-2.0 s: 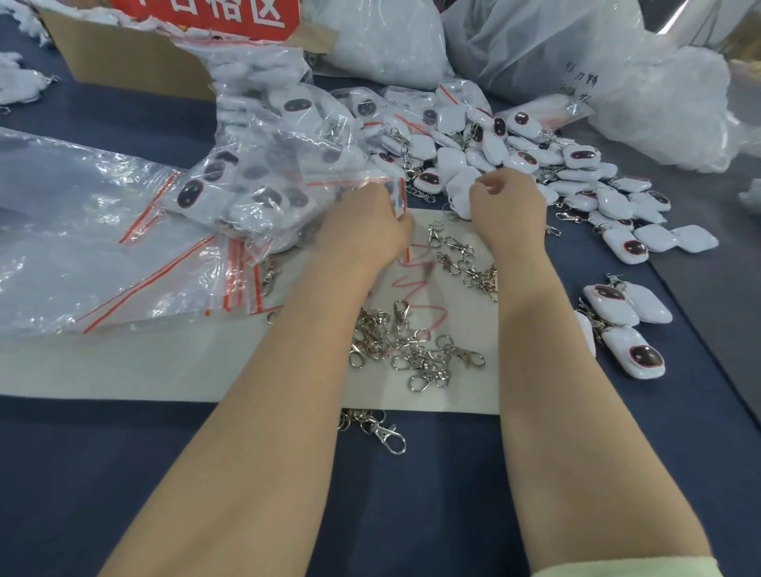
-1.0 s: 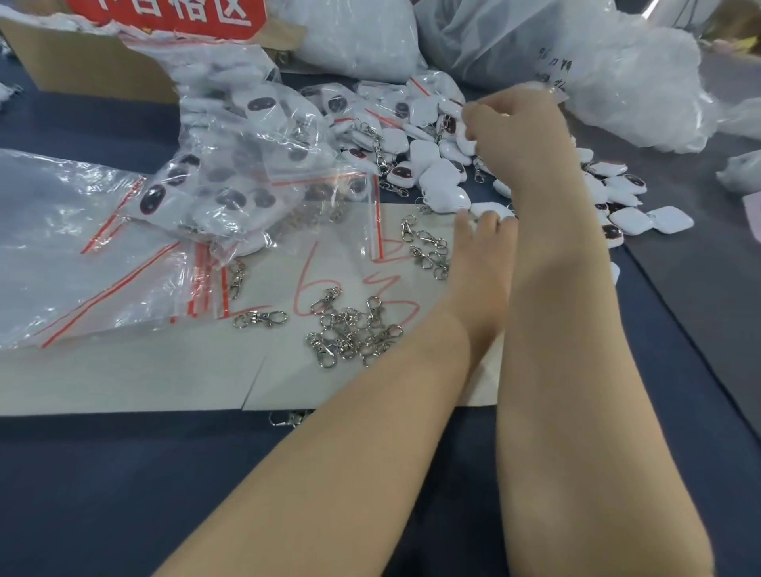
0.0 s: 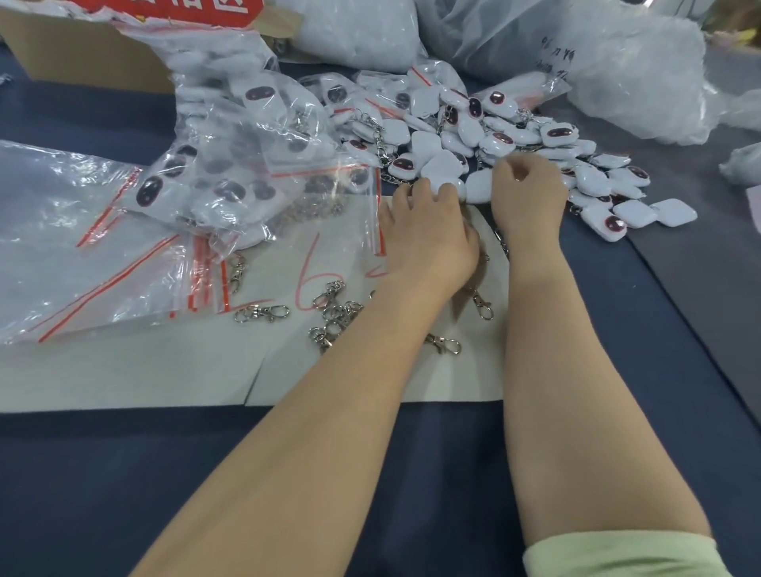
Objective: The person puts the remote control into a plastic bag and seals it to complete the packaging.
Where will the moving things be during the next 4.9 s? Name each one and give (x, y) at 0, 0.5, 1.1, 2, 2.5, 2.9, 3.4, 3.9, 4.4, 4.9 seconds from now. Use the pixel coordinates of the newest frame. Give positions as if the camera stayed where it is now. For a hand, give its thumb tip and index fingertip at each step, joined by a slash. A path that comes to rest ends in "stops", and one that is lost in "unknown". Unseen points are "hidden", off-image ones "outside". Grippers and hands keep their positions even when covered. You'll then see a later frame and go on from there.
small clear zip bag with red strip: (323, 214) (323, 214) (309, 213) (294, 213) (299, 213) (322, 215) (298, 218) stops
white keychain remote with dark buttons: hidden hidden (426, 226) (388, 212) (389, 205) (374, 170) (413, 175) (395, 171) stops
left hand: (461, 217)/(444, 194) (465, 212)/(448, 189) (396, 200)/(376, 178) (356, 192)/(360, 199) (380, 199)/(372, 201) (347, 172)/(355, 153) (364, 192)/(367, 193) stops
right hand: (507, 164)/(500, 162) (494, 155)/(481, 153) (453, 166)/(431, 144) (413, 221)/(404, 237) (409, 181)/(408, 198) (385, 183)/(376, 168) (399, 167)/(400, 169) (380, 167)/(381, 163) (396, 160)/(389, 161) (382, 163)/(382, 163)

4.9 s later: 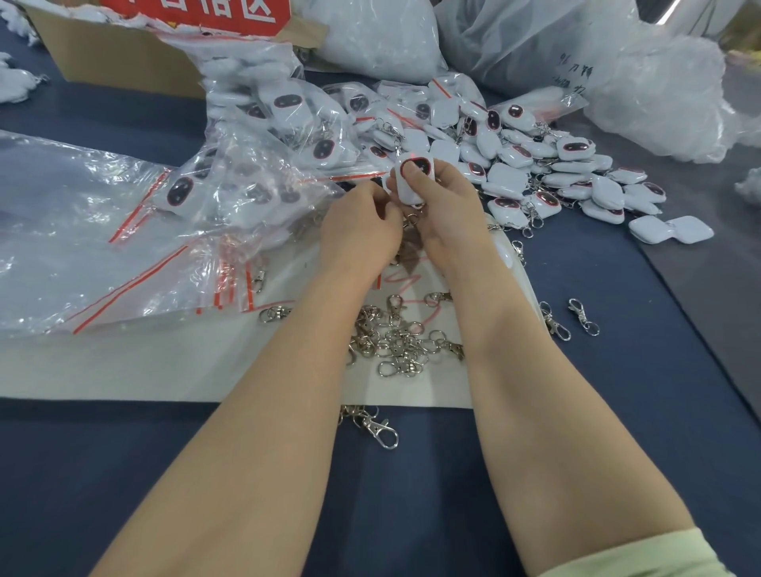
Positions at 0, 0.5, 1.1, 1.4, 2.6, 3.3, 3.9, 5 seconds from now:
white keychain remote with dark buttons: (415, 178) (419, 178) (416, 181) (417, 182) (420, 176) (478, 155) (481, 157) (446, 167)
left hand: (388, 201)/(390, 201) (389, 201)/(393, 203) (389, 200)/(390, 202) (388, 202)/(393, 202) (384, 241)/(371, 237) (378, 231)/(365, 230) (412, 236)/(372, 201) (370, 237)/(354, 220)
right hand: (404, 171)/(403, 171) (427, 170)/(414, 165) (403, 175)/(407, 171) (416, 175)/(410, 171) (415, 186)/(423, 165) (465, 165)/(479, 158) (470, 166)/(483, 161) (449, 173)/(454, 142)

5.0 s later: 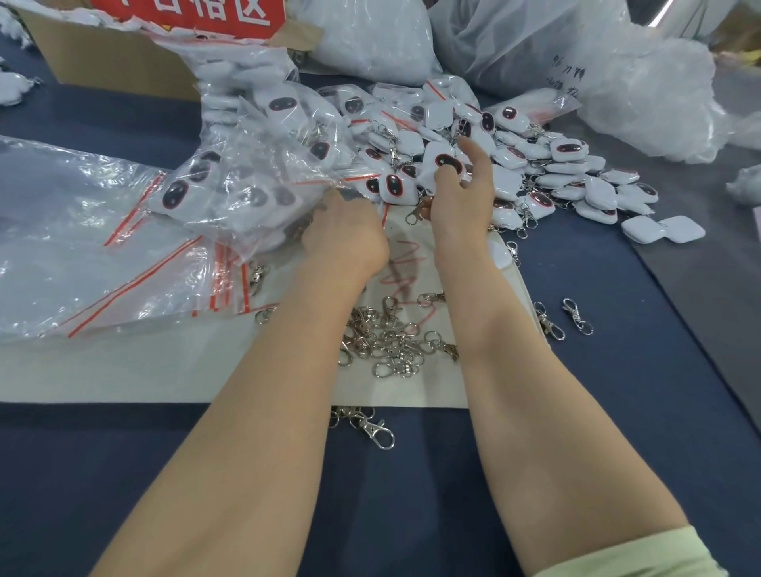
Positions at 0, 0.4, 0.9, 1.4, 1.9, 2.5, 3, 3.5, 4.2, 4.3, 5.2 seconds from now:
small clear zip bag with red strip: (319, 214) (301, 184) (298, 194) (310, 209) (314, 210) (312, 209) (312, 203) (312, 204) (312, 209) (312, 208) (313, 198)
white keychain remote with dark buttons: (441, 169) (399, 189) (391, 197) (431, 171) (416, 175) (412, 173) (414, 176) (412, 179) (409, 179) (409, 175) (409, 204)
left hand: (366, 239)/(350, 222) (354, 163)/(343, 182) (375, 178)/(361, 194) (367, 193)/(373, 211) (379, 199)/(380, 213) (375, 210)/(383, 222) (379, 197)/(381, 214) (373, 210)/(379, 225) (369, 218)/(377, 229) (369, 215)/(376, 228) (404, 192)/(390, 204)
right hand: (444, 174)/(449, 144) (396, 163)/(386, 181) (391, 155)/(360, 184) (413, 170)/(421, 160) (399, 168)/(402, 166) (405, 171)/(394, 166) (400, 172)/(398, 167) (396, 170)/(397, 168) (407, 170)/(395, 167) (399, 187)/(389, 169) (392, 171)/(383, 194)

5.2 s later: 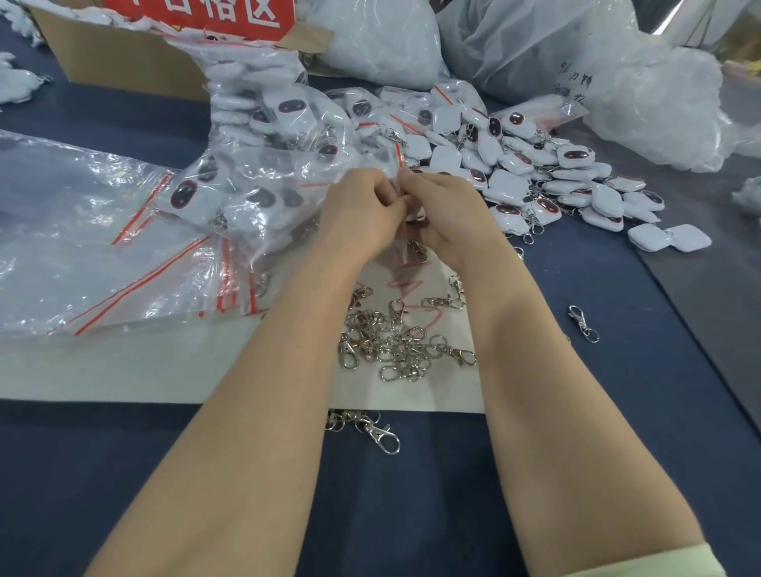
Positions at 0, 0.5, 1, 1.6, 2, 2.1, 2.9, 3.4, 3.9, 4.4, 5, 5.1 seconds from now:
small clear zip bag with red strip: (321, 200) (323, 202) (324, 203) (320, 206) (324, 203) (325, 204) (317, 194) (315, 209) (315, 209) (318, 209) (341, 211) (352, 219)
white keychain remote with dark buttons: (416, 208) (419, 212) (418, 213) hidden hidden hidden hidden hidden hidden hidden (410, 194) (409, 188)
left hand: (412, 196)/(398, 207) (414, 200)/(399, 214) (414, 202)/(400, 214) (388, 189)/(382, 207) (394, 194)/(390, 209) (397, 201)/(391, 208) (378, 188)/(385, 192) (369, 192)/(383, 198) (380, 194)/(379, 197) (374, 191)/(372, 207) (384, 180)/(358, 163) (382, 195)/(368, 184)
right hand: (400, 175)/(391, 197) (398, 187)/(391, 196) (398, 186)/(392, 197) (394, 185)/(387, 201) (387, 183)/(386, 212) (390, 189)/(387, 205) (396, 182)/(389, 201) (379, 202)/(373, 200) (392, 205)/(373, 207) (390, 199)/(383, 210) (396, 188)/(385, 196) (425, 173)/(402, 148)

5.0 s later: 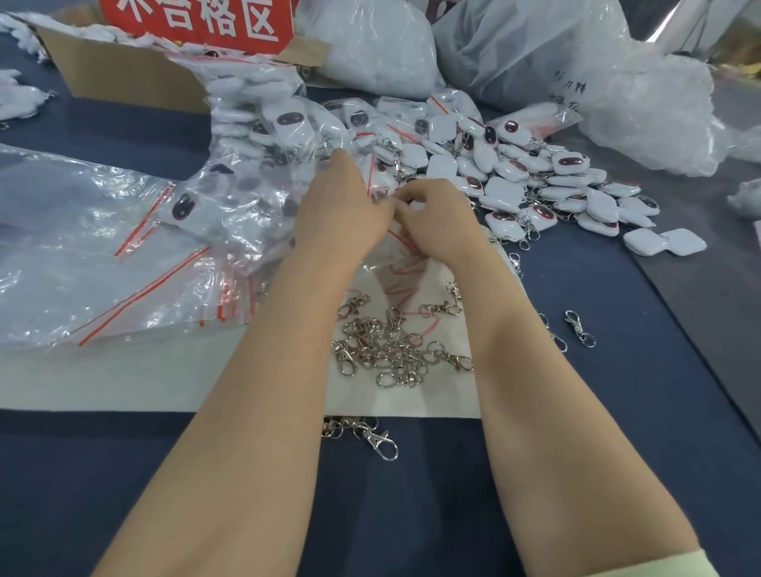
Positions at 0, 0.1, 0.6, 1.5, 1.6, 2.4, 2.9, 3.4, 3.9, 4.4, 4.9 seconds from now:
small clear zip bag with red strip: (339, 220) (350, 228) (349, 233) (358, 222) (361, 238) (324, 266) (325, 266) (323, 264) (323, 265) (323, 266) (335, 251)
white keychain remote with dark buttons: (407, 202) (406, 197) (386, 190) (353, 244) (347, 262) hidden hidden hidden hidden hidden hidden
white keychain remote with dark buttons: hidden hidden hidden hidden hidden (435, 198) (443, 165) (423, 185) (425, 188) (421, 190) (410, 146)
left hand: (381, 189)/(356, 173) (380, 204)/(365, 193) (374, 209)/(363, 203) (374, 122)/(367, 121) (382, 151)/(374, 150) (393, 201)/(381, 198) (391, 202)/(380, 202) (390, 199)/(380, 200) (392, 201)/(379, 203) (393, 199)/(381, 202) (389, 192)/(382, 187)
right hand: (392, 197)/(382, 205) (421, 182)/(399, 158) (382, 186)/(394, 169) (382, 205)/(370, 221) (377, 211)/(363, 222) (432, 210)/(457, 183) (432, 164)/(431, 156) (411, 175)/(407, 172) (428, 173)/(410, 172) (409, 205)/(409, 169) (405, 167)/(410, 135)

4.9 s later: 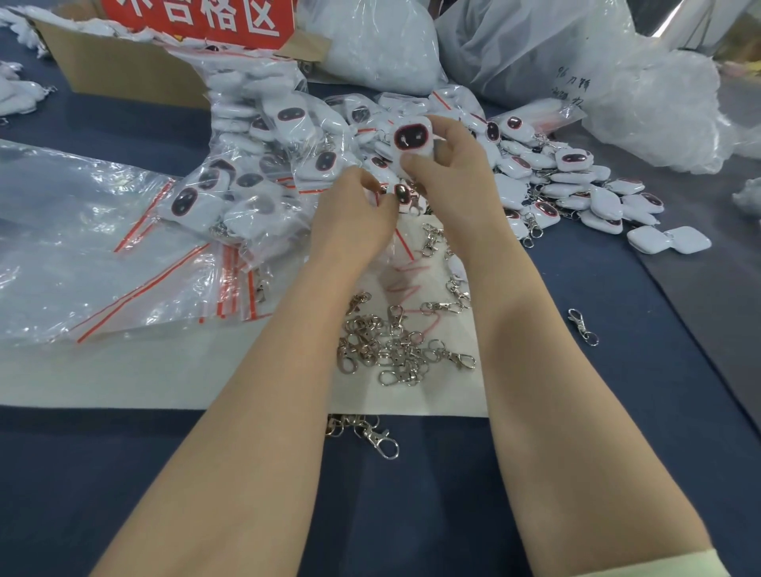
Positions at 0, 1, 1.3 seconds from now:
white keychain remote with dark buttons: (411, 142) (397, 196) (401, 207)
right hand: (406, 163)/(411, 130) (404, 215)/(390, 181) (400, 216)/(397, 197)

